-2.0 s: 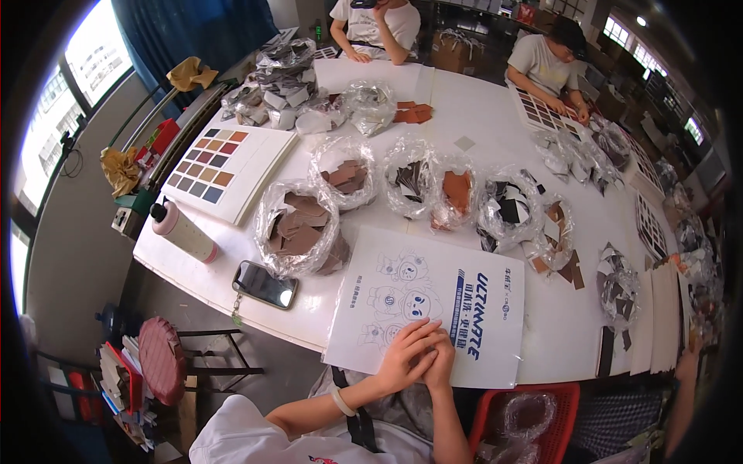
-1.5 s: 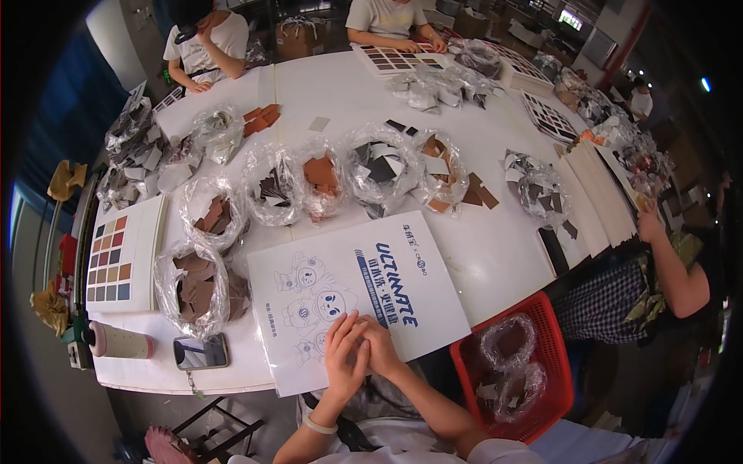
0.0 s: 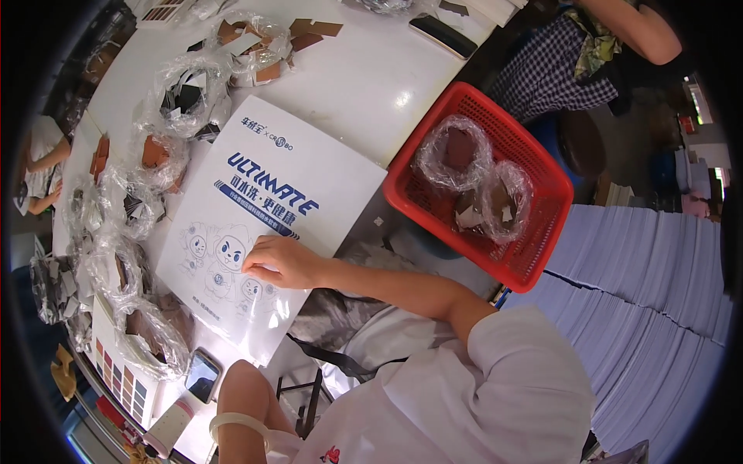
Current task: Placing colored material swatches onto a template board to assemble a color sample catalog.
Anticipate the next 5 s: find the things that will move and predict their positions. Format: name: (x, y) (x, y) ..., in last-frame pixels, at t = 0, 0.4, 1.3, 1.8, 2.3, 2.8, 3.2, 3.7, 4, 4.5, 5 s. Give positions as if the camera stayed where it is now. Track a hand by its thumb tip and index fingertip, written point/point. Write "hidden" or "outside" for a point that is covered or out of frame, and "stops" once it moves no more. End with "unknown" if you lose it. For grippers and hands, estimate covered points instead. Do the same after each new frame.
right hand: (252, 273)/(250, 269) (250, 274)/(250, 272) (463, 142)/(459, 137) (448, 151)/(455, 135) (456, 154)/(457, 139) (468, 148)/(473, 136) (487, 140)/(494, 135) (463, 164)/(474, 152) (419, 195)/(414, 179) (434, 178)/(434, 175) (470, 144)/(464, 137)

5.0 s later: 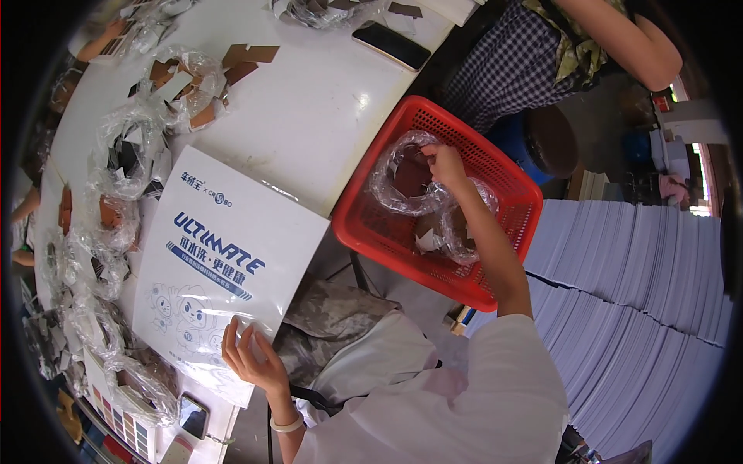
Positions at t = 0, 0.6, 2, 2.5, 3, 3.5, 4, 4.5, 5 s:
white template board: hidden (257, 51) (255, 57) (219, 182) (253, 272) (238, 267) (225, 281) stops
maroon swatch: hidden hidden hidden hidden hidden hidden (228, 379) (244, 397) (246, 383)
brown swatch: hidden hidden hidden (424, 171) (425, 171) (426, 169) (276, 380) (255, 330) (253, 326)
right hand: (427, 159)/(421, 151) (425, 155)/(426, 156) (457, 212)/(467, 205) (428, 170)/(428, 158) (428, 160)/(432, 150) (430, 155)/(435, 151) (271, 364)/(271, 355) (255, 326)/(263, 322) (253, 323)/(260, 318)

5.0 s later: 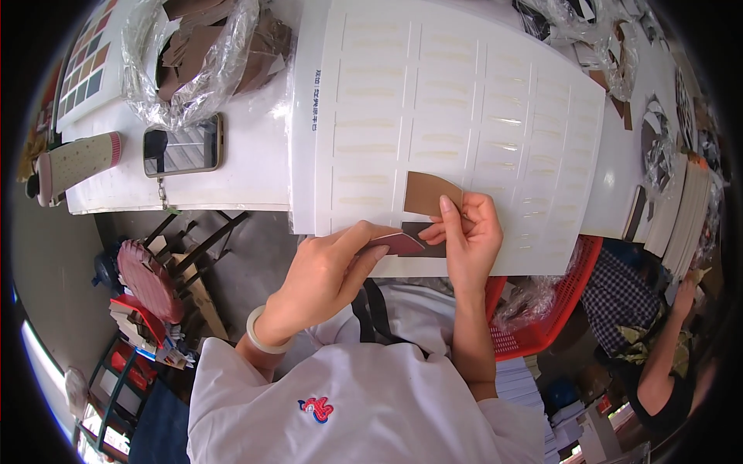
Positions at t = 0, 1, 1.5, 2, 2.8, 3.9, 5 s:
maroon swatch: (397, 244) (420, 234) (421, 212) (438, 150) stops
left hand: (381, 250)/(384, 240) (399, 235)/(414, 205) (410, 222)/(413, 194) (352, 177)/(348, 138) (409, 201)/(418, 156) (433, 169)/(438, 136) outside
right hand: (445, 198)/(449, 202) (444, 201)/(466, 184) (441, 212)/(448, 200) (459, 155)/(458, 156) (457, 154)/(467, 145) (574, 130)/(578, 130) (576, 138)/(577, 124)

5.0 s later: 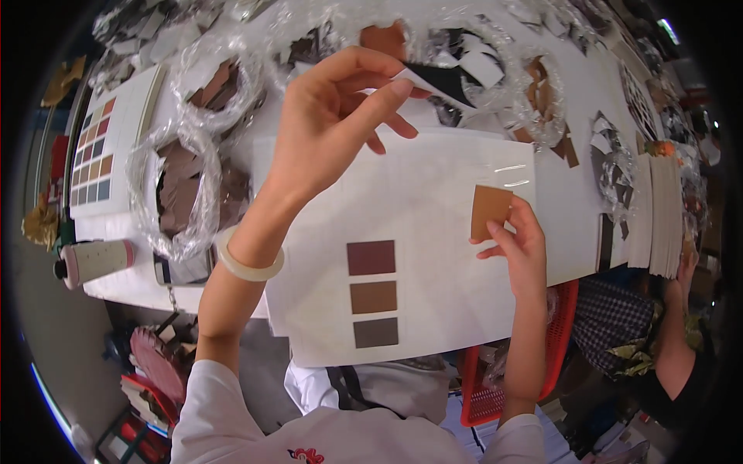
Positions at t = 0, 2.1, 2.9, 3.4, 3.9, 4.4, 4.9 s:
mustard tan swatch: (490, 212) (372, 218) (364, 224) stops
black swatch: (439, 84) (357, 250) (343, 231) (312, 178) stops
left hand: (401, 89)/(398, 86) (349, 256)/(357, 219) (337, 241)/(332, 231) (266, 227)/(257, 200) (275, 217)/(265, 191) (301, 222)/(293, 194) (307, 224)/(297, 197)
right hand: (492, 216)/(495, 200) (392, 219)/(405, 203) (367, 231)/(375, 223) (337, 172)/(341, 174) unknown

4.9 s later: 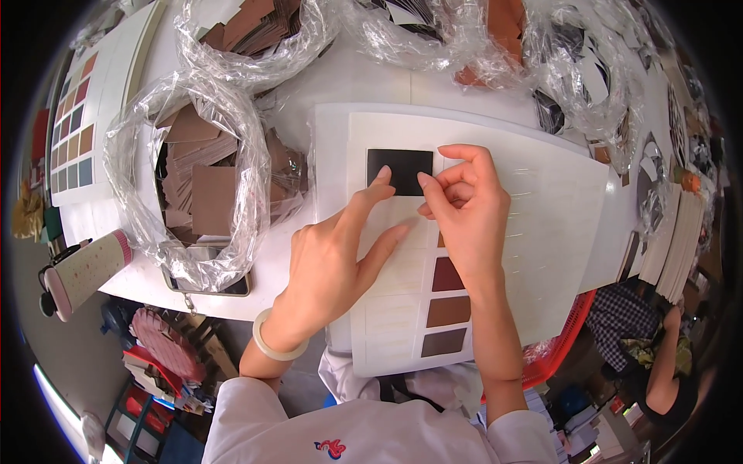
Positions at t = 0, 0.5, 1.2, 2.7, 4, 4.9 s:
dark purple-brown swatch: hidden hidden hidden (341, 301) (394, 308) (399, 277)
left hand: (393, 232)/(383, 195) (415, 119)/(413, 88) (402, 10)/(377, 6) (328, 306)/(331, 301) (389, 303)/(383, 289) (383, 314)/(385, 289)
right hand: (424, 179)/(443, 157) (520, 46)/(525, 35) (501, 18)/(512, 19) (421, 217)/(426, 220) (417, 286)/(423, 277) (415, 265)/(421, 262)

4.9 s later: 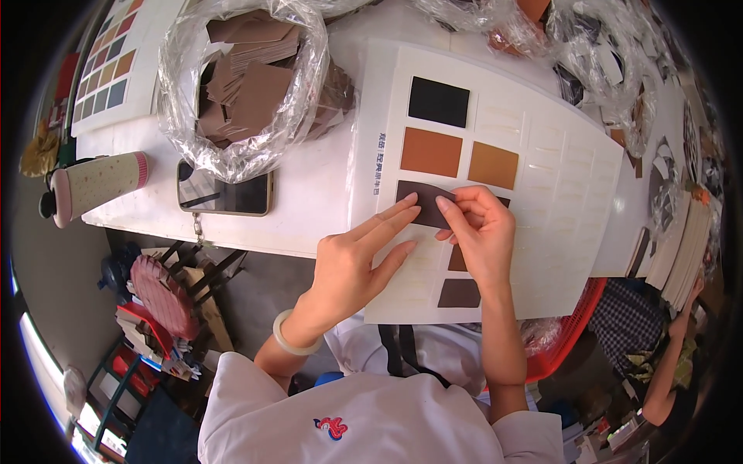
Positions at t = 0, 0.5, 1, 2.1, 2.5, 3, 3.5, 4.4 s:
reddish-brown swatch: hidden hidden hidden (483, 211) (423, 252) (415, 245) stops
taupe swatch: hidden hidden hidden (259, 239) (341, 295) (349, 290) (387, 290) (392, 287)
left hand: (404, 244)/(410, 214) (400, 239)/(409, 207) (248, 113)/(228, 92) (246, 239)/(226, 223) (326, 288)/(327, 278) (339, 283)/(341, 279) (384, 287)/(377, 286) (386, 284)/(376, 280)
right hand: (440, 200)/(446, 200) (438, 203)/(456, 184) (408, 48)/(410, 39) (515, 202)/(501, 179) (444, 248)/(448, 248) (432, 244)/(440, 246) (430, 245)/(438, 247) (437, 247)/(454, 230)

